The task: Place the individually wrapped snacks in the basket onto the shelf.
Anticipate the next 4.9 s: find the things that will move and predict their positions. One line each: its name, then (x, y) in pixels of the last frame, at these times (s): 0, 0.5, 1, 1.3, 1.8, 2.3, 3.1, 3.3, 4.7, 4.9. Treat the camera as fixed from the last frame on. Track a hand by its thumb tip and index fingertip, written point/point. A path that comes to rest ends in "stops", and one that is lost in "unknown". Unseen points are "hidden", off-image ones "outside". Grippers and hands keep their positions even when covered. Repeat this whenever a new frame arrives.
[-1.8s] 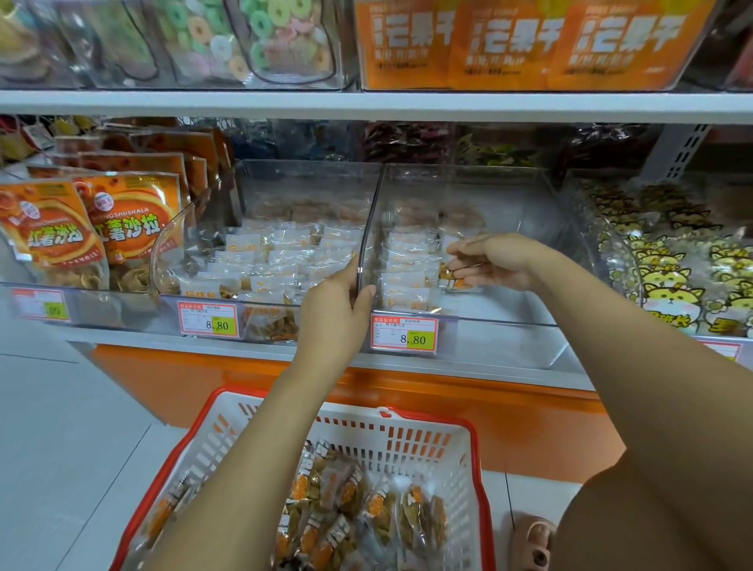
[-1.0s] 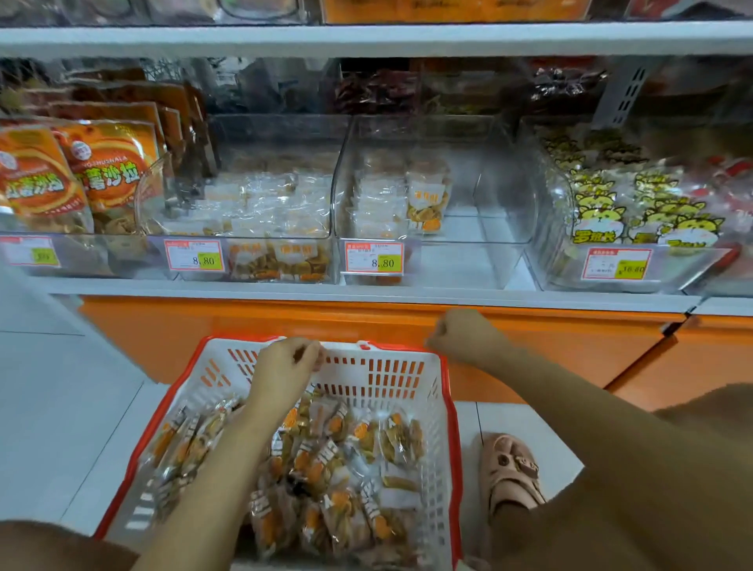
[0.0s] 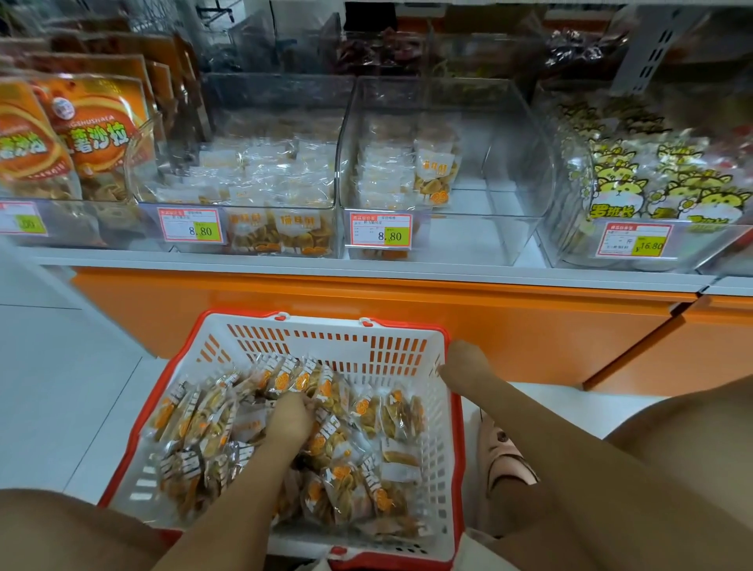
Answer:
clear-wrapped snack packet with orange print: hidden hidden (342, 353) (363, 262) (468, 144) (437, 198) (436, 191) hidden (436, 188) (436, 188)
left hand: (308, 402)/(312, 418) (316, 392)/(316, 406) (299, 336)/(302, 335) (314, 262)/(321, 256) (348, 163)/(324, 142) (345, 179)/(351, 159) (349, 178)/(346, 155) (341, 184)/(335, 160) (314, 370)/(315, 371) (308, 363)/(312, 361)
right hand: (445, 363)/(443, 374) (439, 364)/(437, 373) (410, 359)/(419, 348) (369, 291)/(364, 293) (472, 139)/(502, 132) (443, 204)/(440, 171) (432, 163)/(447, 149) (411, 176)/(442, 174) (442, 366)/(439, 356) (441, 367)/(441, 354)

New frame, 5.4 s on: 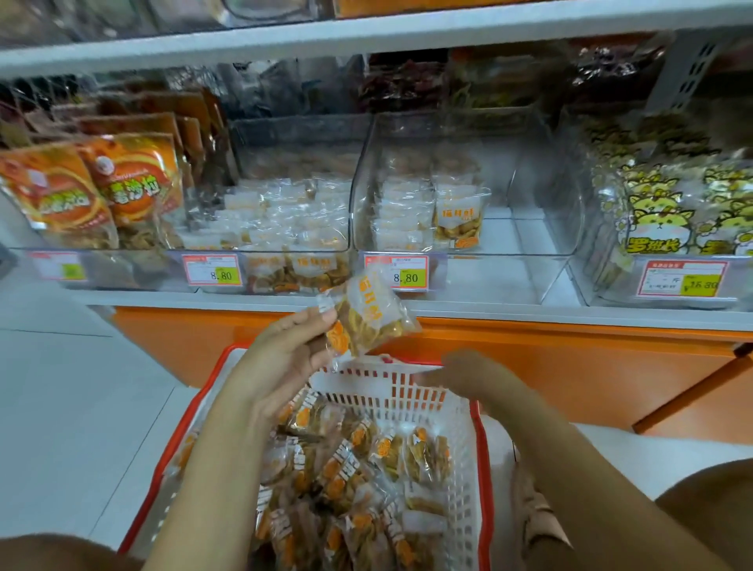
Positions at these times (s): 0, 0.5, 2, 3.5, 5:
clear-wrapped snack packet with orange print: (366, 313) (444, 218) (465, 225) stops
left hand: (339, 315)/(346, 315) (395, 236)/(403, 241) (356, 211)/(348, 203) (382, 432)/(382, 440) (399, 280)/(397, 267)
right hand: (414, 377)/(431, 373) (428, 248)/(438, 247) (461, 221)/(511, 199) (466, 401)/(467, 386) (423, 293)/(415, 268)

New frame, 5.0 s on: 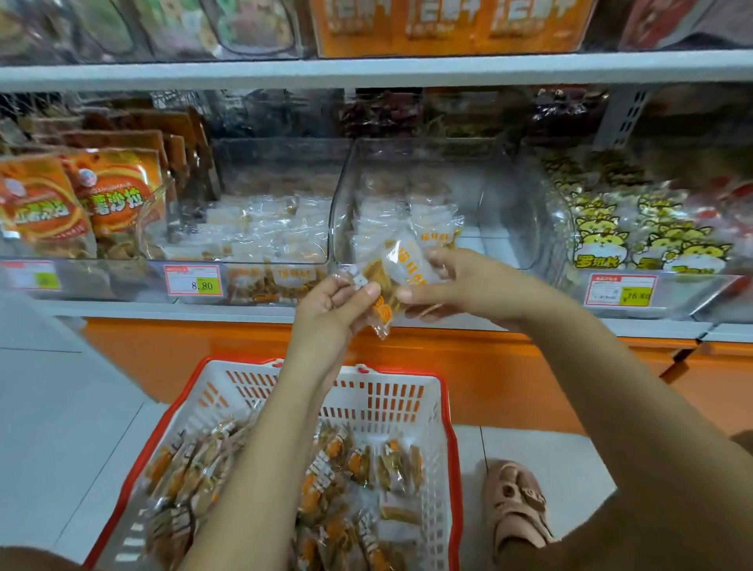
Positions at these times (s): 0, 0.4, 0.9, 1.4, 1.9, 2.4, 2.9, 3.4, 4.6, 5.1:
clear-wrapped snack packet with orange print: (394, 278) (459, 228) (432, 261) (436, 266) (436, 266) (436, 266) (436, 266) (436, 266) hidden hidden
clear-wrapped snack packet with orange print: hidden hidden hidden hidden hidden hidden hidden (366, 398) (439, 268) (440, 272)
left hand: (374, 290)/(372, 278) (399, 257)/(401, 238) (397, 261)/(387, 257) (383, 270)/(383, 252) (372, 400)/(368, 414) (391, 436)/(382, 444) (365, 449)/(365, 461) (336, 406)/(337, 402) (399, 271)/(396, 255) (398, 273)/(396, 246)
right hand: (395, 300)/(388, 279) (462, 247)/(474, 227) (436, 264)/(460, 228) (413, 225)/(434, 236) (432, 396)/(440, 399) (440, 408)/(430, 411) (434, 406)/(428, 407) (411, 374)/(416, 373) (449, 267)/(468, 259) (443, 226)/(464, 215)

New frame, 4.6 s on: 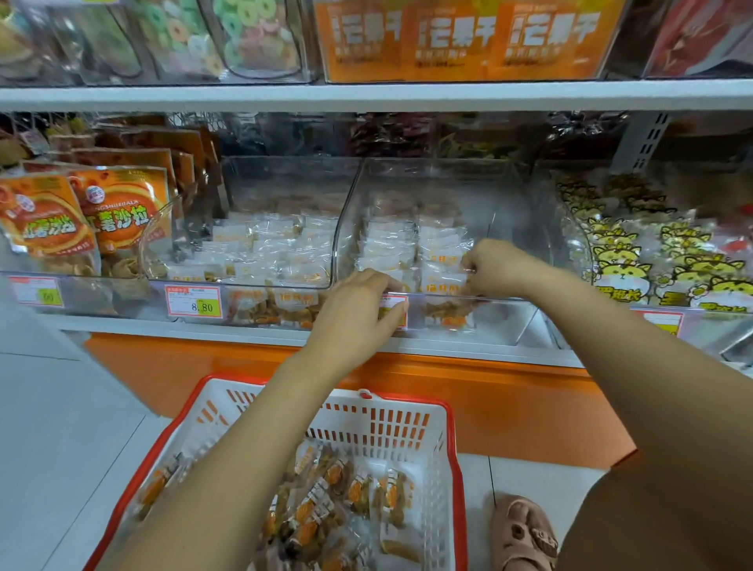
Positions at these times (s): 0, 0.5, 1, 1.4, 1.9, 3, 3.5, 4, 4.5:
clear-wrapped snack packet with orange print: hidden hidden hidden hidden hidden (404, 345) (465, 252) (455, 294) (449, 305)
left hand: (405, 298)/(402, 281) (403, 301)/(402, 272) (380, 421)/(382, 422) (349, 486)/(355, 494) (389, 489)/(385, 498) (378, 369)/(387, 363) (405, 280)/(409, 264) (408, 287)/(409, 281) (406, 289)/(406, 282)
right hand: (457, 293)/(478, 287) (452, 252)/(474, 242) (446, 425)/(459, 431) (436, 431)/(435, 438) (449, 437)/(441, 439) (430, 406)/(416, 360) (477, 271)/(485, 262) (472, 289)/(479, 276) (466, 311)/(465, 314)

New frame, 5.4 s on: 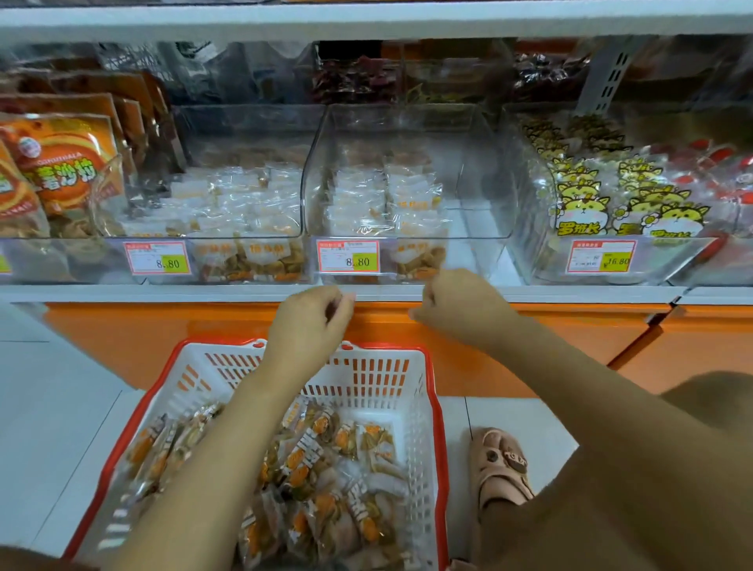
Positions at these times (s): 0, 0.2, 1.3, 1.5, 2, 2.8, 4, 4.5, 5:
clear-wrapped snack packet with orange print: hidden hidden (342, 392) (359, 332) (440, 179) (457, 160) (442, 177) stops
left hand: (351, 290)/(340, 322) (319, 381)/(308, 403) (330, 376)/(315, 385) (331, 325)/(317, 336) (402, 189)/(404, 194) (443, 174)/(428, 158) (436, 174)/(418, 155) (411, 160)/(406, 155) (367, 357)/(347, 380)
right hand: (414, 308)/(439, 314) (411, 385)/(416, 379) (415, 389)/(418, 382) (412, 341)/(419, 341) (482, 242)/(455, 166) (459, 124)/(463, 119) (432, 165)/(426, 164) (439, 136)/(445, 145) (431, 351)/(446, 363)

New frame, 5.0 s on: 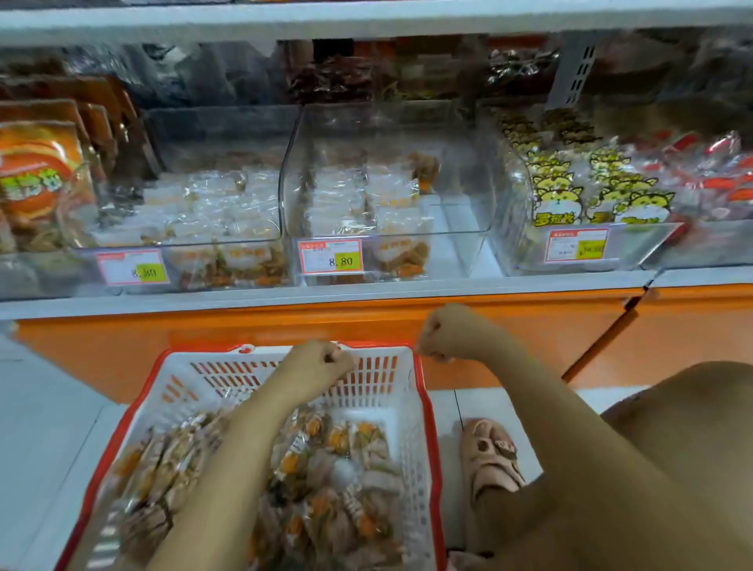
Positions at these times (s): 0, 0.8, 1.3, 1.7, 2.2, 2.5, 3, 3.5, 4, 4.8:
clear-wrapped snack packet with orange print: hidden (376, 467) (367, 428) (370, 322) (381, 237) (416, 143) (426, 161) (417, 180) hidden hidden
left hand: (355, 356)/(336, 380) (365, 449)/(358, 454) (362, 399)/(365, 408) (323, 295)/(324, 325) (379, 269)/(379, 259) (405, 166)/(393, 156) (402, 177)/(389, 174) (389, 173)/(380, 160) (389, 174)/(380, 166) (370, 139)/(363, 170)
right hand: (418, 346)/(433, 357) (425, 364)/(420, 365) (397, 407)/(391, 367) (372, 322)/(372, 324) (405, 234)/(396, 224) (419, 154)/(428, 147) (426, 126)/(436, 124) (430, 137)/(430, 131) (412, 172)/(417, 171) (393, 133)/(411, 153)

